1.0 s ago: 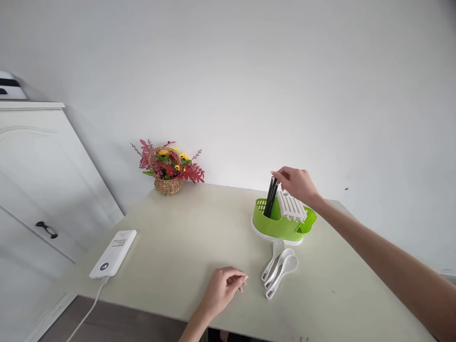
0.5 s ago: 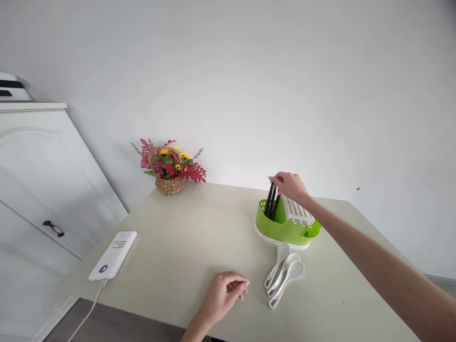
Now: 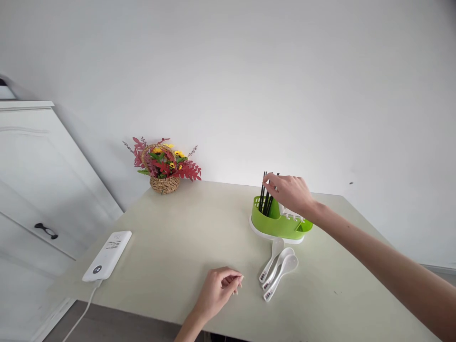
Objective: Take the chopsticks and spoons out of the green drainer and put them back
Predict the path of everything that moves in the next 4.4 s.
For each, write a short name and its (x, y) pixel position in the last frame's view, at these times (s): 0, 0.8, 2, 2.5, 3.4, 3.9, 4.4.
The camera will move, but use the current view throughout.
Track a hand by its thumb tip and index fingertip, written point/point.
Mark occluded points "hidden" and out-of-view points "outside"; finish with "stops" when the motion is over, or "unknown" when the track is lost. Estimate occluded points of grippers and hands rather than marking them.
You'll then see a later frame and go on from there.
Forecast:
white soup spoon: (281, 276) (281, 276) (286, 264) (259, 183) (255, 197) (260, 195) (261, 194)
left hand: (243, 277)/(246, 285) (246, 277)/(246, 283) (295, 272)/(291, 244) (270, 175)/(260, 176) (265, 201)/(257, 197) (267, 197)/(260, 194) (261, 188)/(257, 189)
right hand: (267, 183)/(265, 184) (303, 260)/(315, 273) (314, 278)/(314, 287) (329, 271)/(316, 267) (326, 274)/(319, 272) stops

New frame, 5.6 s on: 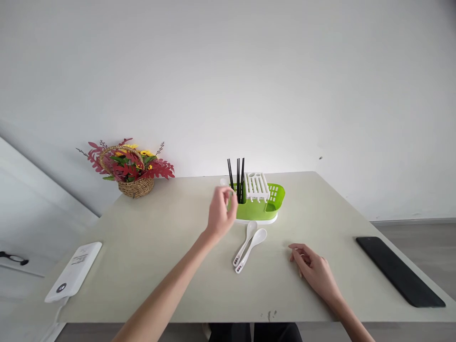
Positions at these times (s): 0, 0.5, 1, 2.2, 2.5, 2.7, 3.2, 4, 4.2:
white soup spoon: (252, 248) (263, 236) (274, 251) (222, 187) (225, 192) (224, 193) (224, 191) stops
white soup spoon: (245, 242) (245, 242) (245, 242) (245, 242) (245, 242) (245, 242) (245, 242) (261, 233) (261, 234)
left hand: (237, 197)/(234, 194) (262, 246)/(265, 234) (274, 253)/(273, 251) (215, 184)/(215, 183) (220, 192)/(226, 190) (220, 193)/(227, 192) (216, 194)/(226, 189) (258, 242)/(260, 230) (256, 243)/(259, 235)

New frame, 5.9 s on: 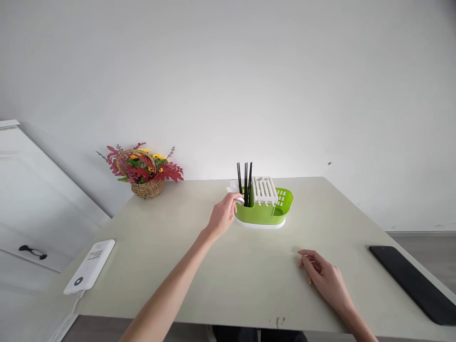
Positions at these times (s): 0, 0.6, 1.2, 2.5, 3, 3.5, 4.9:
green utensil drainer: (262, 206) (262, 206) (262, 206) (285, 196) (296, 193) stops
white soup spoon: (239, 199) (238, 201) (277, 187) stops
left hand: (233, 202)/(242, 199) (233, 205)/(241, 200) (215, 223)/(214, 215) (208, 240)/(209, 239) (208, 240)/(210, 240) (208, 240)/(210, 239) (180, 258)/(173, 241)
right hand: (303, 259)/(299, 256) (302, 258)/(299, 256) (298, 252)/(296, 243) (293, 209)/(298, 203) (305, 206)/(311, 198) (297, 227)/(301, 216) (293, 252)/(295, 234)

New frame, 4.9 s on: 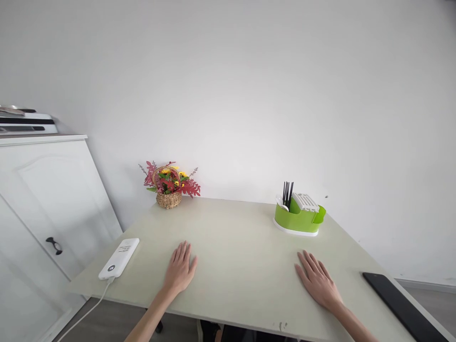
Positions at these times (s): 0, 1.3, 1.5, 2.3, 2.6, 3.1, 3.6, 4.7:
green utensil drainer: (299, 216) (299, 216) (299, 216) (299, 216) (301, 218) (298, 219) (294, 220) (259, 224)
left hand: (196, 260)/(191, 245) (199, 259)/(200, 246) stops
right hand: (298, 269)/(300, 254) (300, 269)/(301, 255) (300, 269)/(301, 255) (308, 249)/(317, 234) (307, 235)/(318, 222) (307, 242)/(313, 224) (302, 242)/(308, 224) (272, 252)/(271, 230)

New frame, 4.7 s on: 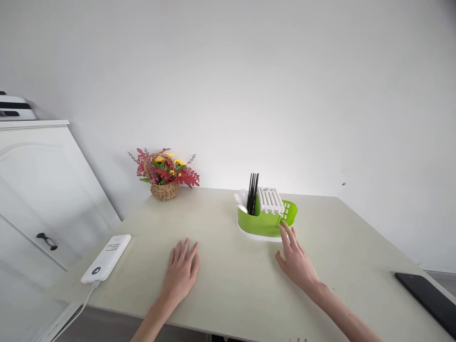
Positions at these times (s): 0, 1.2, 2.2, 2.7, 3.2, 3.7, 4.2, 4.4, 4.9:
green utensil drainer: (265, 218) (257, 226) stops
bunch of black chopsticks: (252, 194) (240, 203) (187, 222) (177, 238) (168, 254) (160, 254) (190, 224) stops
left hand: (197, 259)/(198, 244) (253, 181)/(251, 189) (181, 180)/(184, 183) unknown
right hand: (282, 249)/(281, 224) (292, 269)/(288, 247) (289, 271)/(286, 255) stops

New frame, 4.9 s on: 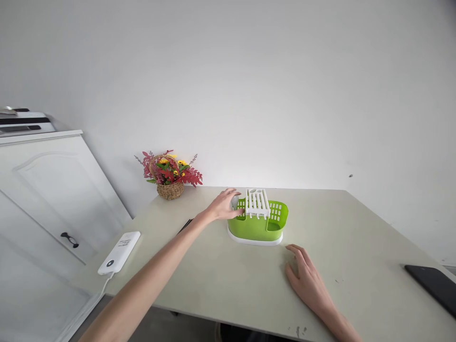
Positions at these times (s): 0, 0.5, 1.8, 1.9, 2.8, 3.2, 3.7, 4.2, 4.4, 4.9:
white soup spoon: (234, 203) (232, 204) (233, 204) (235, 203) (238, 199) (236, 196) (236, 198) (235, 195) (234, 193) (224, 199)
left hand: (241, 211)/(242, 195) (236, 208)/(240, 198) (238, 205)/(241, 203) (240, 205)/(243, 203) (244, 198)/(244, 199) (243, 197)/(241, 197) (243, 200)/(243, 197) (240, 194)/(242, 190) (239, 191)/(242, 188) (234, 174)/(236, 171)

